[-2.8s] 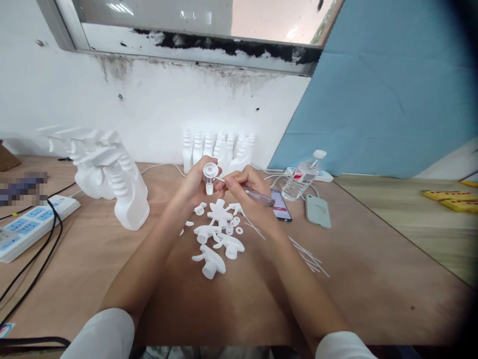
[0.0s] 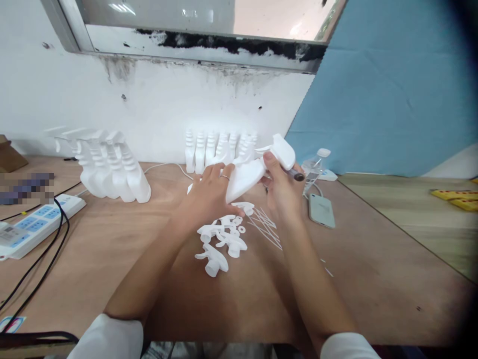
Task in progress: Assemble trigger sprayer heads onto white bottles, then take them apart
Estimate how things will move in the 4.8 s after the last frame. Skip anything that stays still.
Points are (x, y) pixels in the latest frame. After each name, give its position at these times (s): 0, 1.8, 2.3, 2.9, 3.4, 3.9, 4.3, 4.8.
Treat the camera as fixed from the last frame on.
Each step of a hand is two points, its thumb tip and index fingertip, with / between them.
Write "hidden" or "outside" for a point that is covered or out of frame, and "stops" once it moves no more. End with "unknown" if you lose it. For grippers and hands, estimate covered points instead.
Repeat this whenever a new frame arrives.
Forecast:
small metal screwdriver: (296, 176) (339, 177) (346, 171) (362, 175) (370, 172) (273, 176) (266, 183) (278, 174)
white plastic bottle: (245, 178) (175, 176) (185, 173) (196, 158) (198, 155) stops
white trigger sprayer head: (281, 151) (331, 140) (364, 129) (354, 126) (353, 131) (247, 162) (223, 155) (220, 164)
thin white dip tube: hidden (290, 149) (275, 190) (278, 209) (275, 205) (261, 211) (263, 213) (260, 230)
left hand: (241, 209)/(235, 170) (173, 165)/(179, 170) (171, 166)/(174, 163) (206, 163)/(186, 149) (211, 164)/(193, 152) (239, 165)/(236, 150) (220, 158)/(219, 152) (218, 147)/(221, 161)
right hand: (269, 154)/(270, 153) (329, 144)/(323, 136) (369, 137)/(344, 133) (357, 137)/(318, 138) (345, 136)/(317, 141) (251, 166)/(257, 180) (247, 180)/(250, 186) (270, 160)/(252, 165)

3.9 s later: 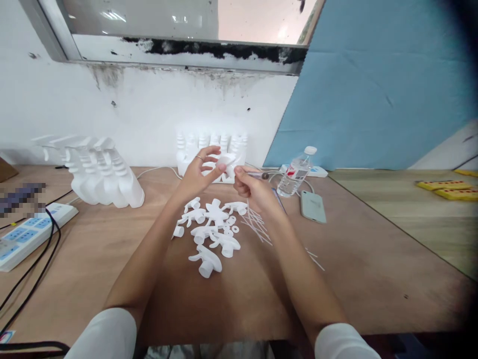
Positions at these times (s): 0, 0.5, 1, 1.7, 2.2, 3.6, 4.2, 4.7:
small metal screwdriver: (258, 176) (253, 182) (260, 173) (239, 187) (240, 183) (243, 203) (247, 205) (249, 201)
white trigger sprayer head: (226, 163) (206, 157) (203, 165) (205, 176) (202, 175) (191, 200) (185, 215) (185, 215)
thin white dip tube: (249, 209) (252, 212) (244, 227) stops
left hand: (225, 166)/(222, 151) (207, 159)/(207, 154) (205, 149)/(209, 163) (215, 166)/(212, 172) (210, 162)/(207, 170) (202, 204)/(191, 200) (200, 223)/(197, 212) (199, 215)/(199, 208)
right hand: (235, 166)/(243, 180) (235, 180)/(240, 186) (250, 159)/(237, 165) (225, 186)/(225, 190) (223, 182)/(226, 184) (226, 209)/(228, 217) (231, 217)/(239, 219) (232, 215)/(245, 217)

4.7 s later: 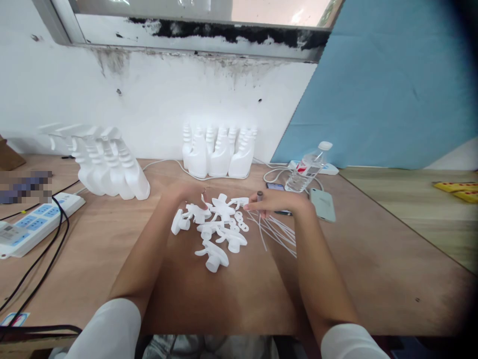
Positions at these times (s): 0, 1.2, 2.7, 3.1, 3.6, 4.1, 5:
small metal screwdriver: (259, 197) (262, 179) (293, 160) (294, 160) (373, 157) (435, 162) (393, 153)
white plastic bottle: (137, 177) (149, 186) (226, 179) (202, 199) (186, 179) (230, 168) (245, 161)
white trigger sprayer head: (111, 135) (150, 136) (274, 146) (269, 150) (373, 128) (450, 121) (401, 125)
thin white dip tube: hidden hidden hidden hidden (278, 134) (335, 132) (316, 138)
left hand: (206, 209)/(206, 203) (137, 127)/(140, 121) (223, 194)/(229, 178) (209, 184)/(216, 190) (187, 169)/(203, 172) (239, 157)/(234, 160) (250, 171)/(242, 154)
right hand: (241, 211)/(254, 214) (243, 178)/(244, 189) (262, 158)/(266, 156) (257, 167)/(263, 154) (337, 151)/(354, 142) (403, 136)/(437, 129) (354, 141)/(391, 134)

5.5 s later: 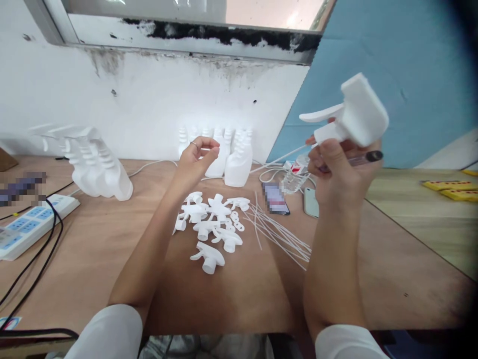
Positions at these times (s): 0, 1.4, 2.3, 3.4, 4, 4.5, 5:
small metal screwdriver: (357, 161) (257, 176) (286, 174) (308, 159) (260, 179) (288, 163) (297, 204)
white trigger sprayer head: (353, 114) (219, 160) (142, 135) (187, 152) (211, 167) (208, 164) (196, 182)
thin white dip tube: (281, 159) hidden (237, 192) stops
left hand: (216, 150)/(216, 148) (235, 163)/(225, 162) (134, 114)/(143, 128) (190, 133)/(191, 151) (213, 155)/(212, 162) (207, 151)/(204, 159) (197, 170)/(198, 182)
right hand: (322, 140)/(329, 128) (233, 167)/(262, 186) (274, 172)/(282, 185) (304, 137)/(277, 166) (247, 169)/(240, 176) (303, 145)/(264, 148) (280, 190)/(275, 184)

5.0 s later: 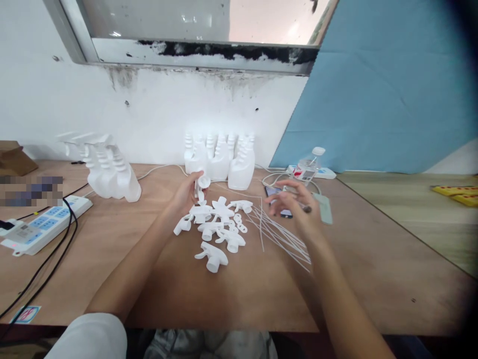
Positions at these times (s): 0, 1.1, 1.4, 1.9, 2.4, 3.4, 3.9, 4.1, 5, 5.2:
small metal screwdriver: (297, 204) (240, 226) (231, 234) (234, 245) (259, 218) (262, 215) (263, 216) (263, 217) (250, 190) (265, 197)
white trigger sprayer head: (202, 183) (202, 215) (201, 214) (208, 220) (197, 219) (189, 239) stops
thin white dip tube: (242, 193) (242, 193) (242, 193) (242, 193) (242, 193) (242, 193) (242, 193) (242, 193) (244, 191) (257, 189)
white plastic bottle: (126, 182) (126, 182) (126, 182) (126, 182) (126, 182) (126, 179) (129, 180) (140, 178) (144, 179) (147, 179)
white trigger sprayer head: (102, 141) (102, 141) (102, 141) (102, 141) (102, 141) (102, 140) (106, 141) (142, 147) (142, 148) (151, 148)
left hand: (203, 173)/(204, 184) (202, 203)/(199, 216) (201, 202)/(201, 216) (209, 206)/(208, 217) (207, 220)/(204, 218) (137, 191)/(118, 188) (136, 193)/(127, 191) (141, 191)/(134, 186) (145, 191)/(138, 185) (146, 191)/(138, 185)
right hand: (281, 192)/(277, 187) (229, 226)/(224, 223) (223, 231)/(216, 226) (225, 237)/(212, 233) (250, 211)/(241, 217) (258, 206)/(245, 219) (258, 206)/(246, 220) (259, 205)/(246, 219) (250, 194)/(250, 193) (264, 202)/(268, 206)

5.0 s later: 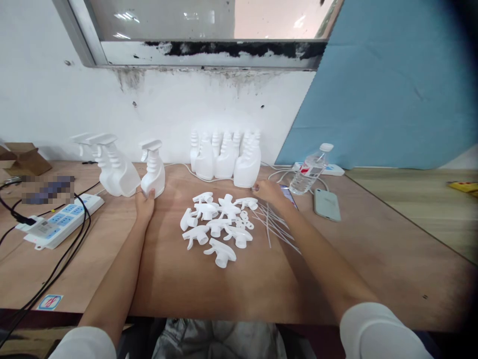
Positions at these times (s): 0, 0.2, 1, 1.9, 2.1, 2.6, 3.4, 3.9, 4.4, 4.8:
small metal screwdriver: (256, 187) (272, 194) (243, 188) (260, 198) (264, 196) (288, 217) hidden hidden (247, 233) (238, 242)
thin white dip tube: (250, 188) (263, 186) hidden hidden hidden hidden hidden hidden hidden hidden
white plastic bottle: (153, 177) (156, 177) (187, 186) (197, 190) (200, 192) (184, 203) (224, 165) stops
white trigger sprayer head: (152, 148) (160, 147) (231, 194) (246, 206) (249, 198) (273, 207) (313, 204) (310, 203) (246, 219) (218, 217)
thin white dip tube: hidden hidden hidden hidden hidden (239, 196) (306, 149) (285, 174) (234, 195) (220, 193)
left hand: (154, 189)/(147, 184) (155, 189)/(148, 183) (171, 195)/(175, 186) (180, 199)/(187, 193) (180, 198)/(185, 189) (164, 186)/(167, 192) (216, 177)/(215, 174) (216, 179)/(212, 174) (235, 245)/(235, 211) (223, 240)/(225, 209)
right hand: (257, 192)/(256, 190) (271, 199)/(275, 203) (232, 182)/(229, 197) (236, 196)/(238, 202) (238, 198)/(241, 204) (268, 206)/(264, 196) (315, 196)/(308, 194) (305, 197)/(299, 194) (238, 222)/(242, 201) (227, 242)/(228, 207)

